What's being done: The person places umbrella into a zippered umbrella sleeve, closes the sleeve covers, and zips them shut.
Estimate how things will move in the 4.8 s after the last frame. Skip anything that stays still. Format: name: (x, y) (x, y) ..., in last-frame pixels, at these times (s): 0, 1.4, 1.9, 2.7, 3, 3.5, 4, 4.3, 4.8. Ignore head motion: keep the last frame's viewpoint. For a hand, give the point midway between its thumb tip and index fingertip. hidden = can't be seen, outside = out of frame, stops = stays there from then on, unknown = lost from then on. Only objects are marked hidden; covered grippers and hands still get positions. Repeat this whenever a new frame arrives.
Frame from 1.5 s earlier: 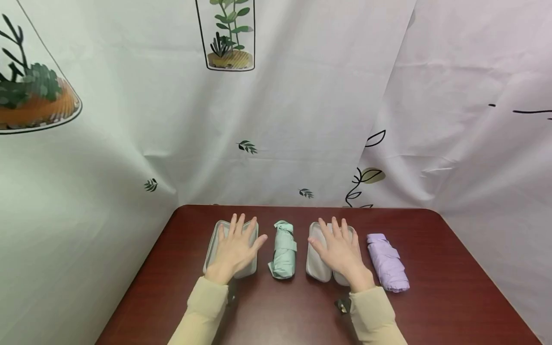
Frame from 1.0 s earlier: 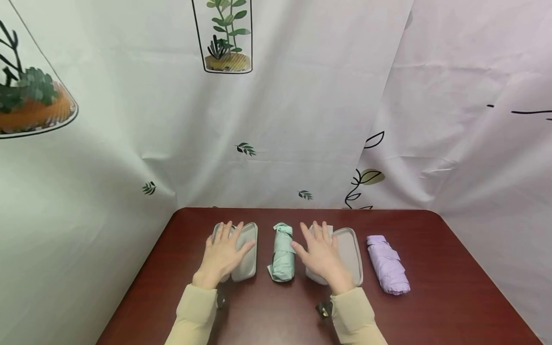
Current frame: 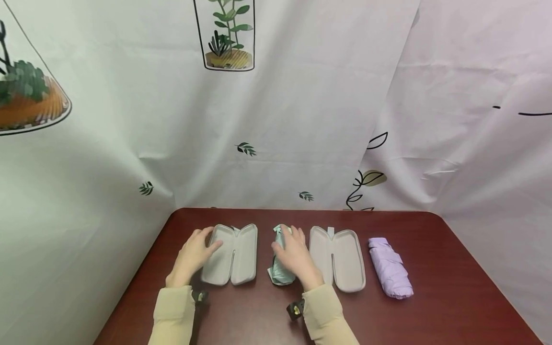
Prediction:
mint green folded umbrella: (283, 256) (282, 256) (282, 256) (281, 257) (275, 251) (253, 246) (243, 248) (245, 254) (249, 261)
left hand: (210, 237) (205, 248) (205, 248) stops
right hand: (274, 237) (279, 246) (278, 245) (277, 246) (272, 238) (249, 232) (238, 231) (239, 239) (242, 246)

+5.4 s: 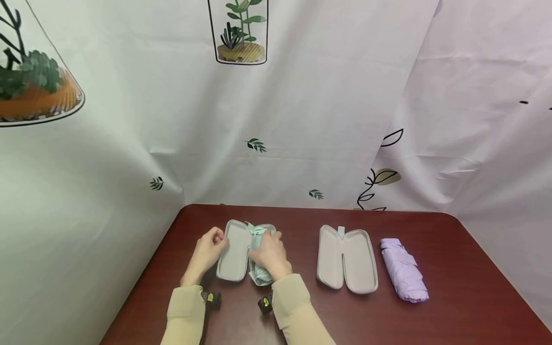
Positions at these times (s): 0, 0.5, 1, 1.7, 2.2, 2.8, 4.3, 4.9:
mint green zippered umbrella case: (248, 252) (248, 251) (249, 251) (249, 251) (250, 251) (250, 252) (258, 250) (263, 251)
left hand: (218, 242) (221, 243) (220, 242) (222, 241) (223, 242) (222, 242) (235, 234) (251, 238)
right hand: (256, 243) (254, 236) (256, 237) (258, 238) (260, 235) (277, 242) (275, 248) (275, 248)

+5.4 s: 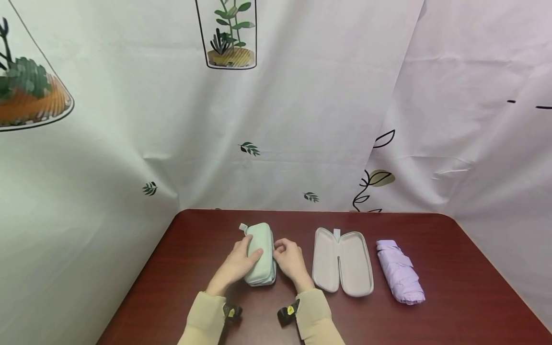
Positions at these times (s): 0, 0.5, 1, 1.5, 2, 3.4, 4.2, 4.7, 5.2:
left hand: (251, 245) (255, 247) (259, 248) (260, 248) (257, 246) (241, 254) (240, 257) (234, 269) (227, 280)
right hand: (270, 251) (272, 249) (273, 248) (272, 248) (266, 235) (258, 254) stops

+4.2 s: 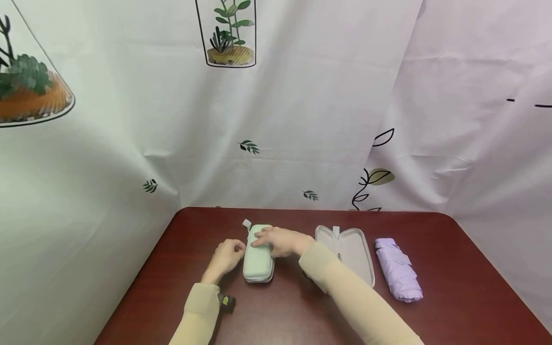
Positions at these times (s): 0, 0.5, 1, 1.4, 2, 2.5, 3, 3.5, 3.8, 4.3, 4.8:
left hand: (239, 254) (234, 266) (226, 277) (224, 284) (226, 289) (223, 281) (220, 270) (225, 279) (230, 278) (238, 273) (233, 267)

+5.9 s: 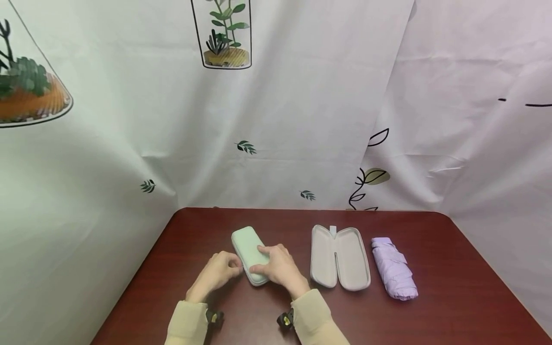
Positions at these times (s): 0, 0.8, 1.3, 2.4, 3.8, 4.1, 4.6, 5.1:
left hand: (235, 274) (236, 292) (234, 291) (217, 277) (215, 278) (219, 276) (219, 274) (215, 266)
right hand: (249, 262) (253, 258) (249, 252) (245, 265) (237, 258) (236, 257) (236, 256) (248, 256)

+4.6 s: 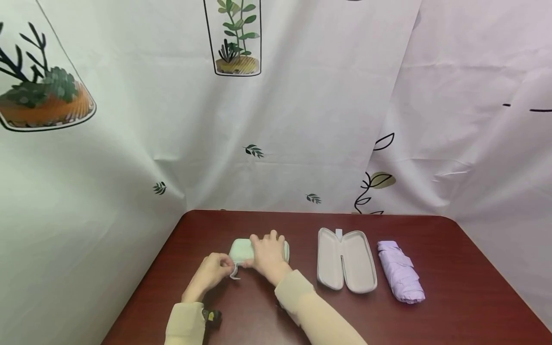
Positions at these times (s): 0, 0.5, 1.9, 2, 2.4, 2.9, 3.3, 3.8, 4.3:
left hand: (227, 274) (223, 267) (225, 256) (227, 255) (245, 249) (276, 242) (298, 243) (315, 241) (320, 248)
right hand: (243, 257) (255, 256) (260, 255) (265, 252) (296, 240) (346, 232) (374, 236) (390, 249) (392, 257)

